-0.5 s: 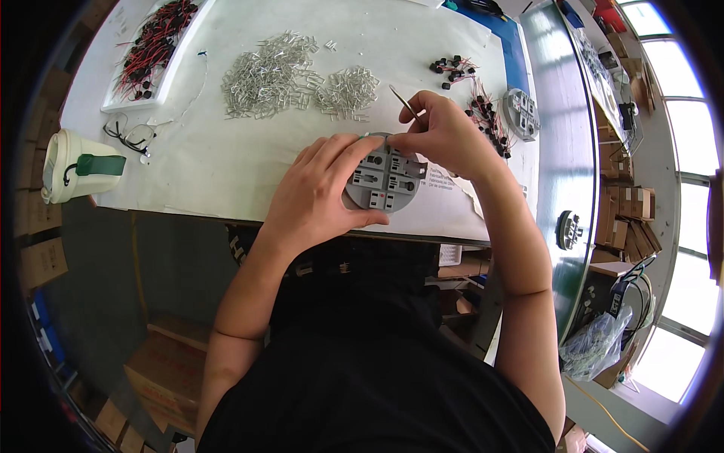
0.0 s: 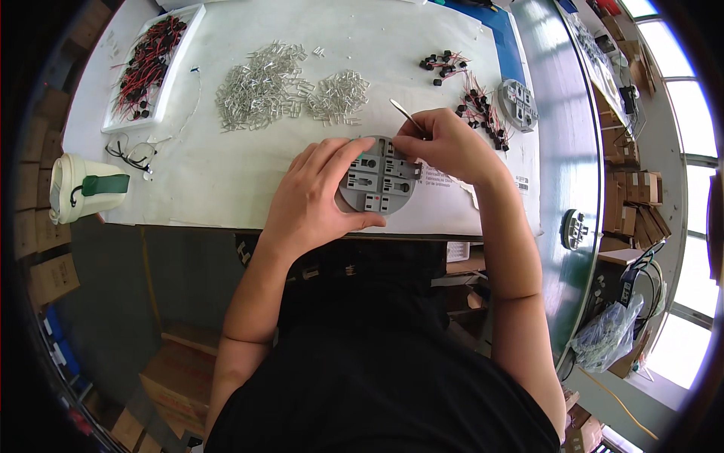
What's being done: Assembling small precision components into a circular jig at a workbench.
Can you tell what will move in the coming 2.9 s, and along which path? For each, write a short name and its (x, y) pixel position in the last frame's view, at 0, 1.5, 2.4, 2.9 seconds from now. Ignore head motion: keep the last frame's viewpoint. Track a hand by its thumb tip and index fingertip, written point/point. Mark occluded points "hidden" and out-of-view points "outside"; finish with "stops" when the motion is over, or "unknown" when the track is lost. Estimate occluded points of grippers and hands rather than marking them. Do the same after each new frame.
slim metal tweezers: (409, 118) (416, 118) (486, 157) hidden
small black component with red wires: hidden hidden (440, 157) (415, 177)
left hand: (377, 219)/(370, 142) (384, 163)/(393, 142) (415, 171)/(412, 121) (397, 180)/(390, 174)
right hand: (393, 145)/(400, 150) (408, 126)/(409, 135) (447, 164)/(446, 147) (417, 184)/(421, 165)

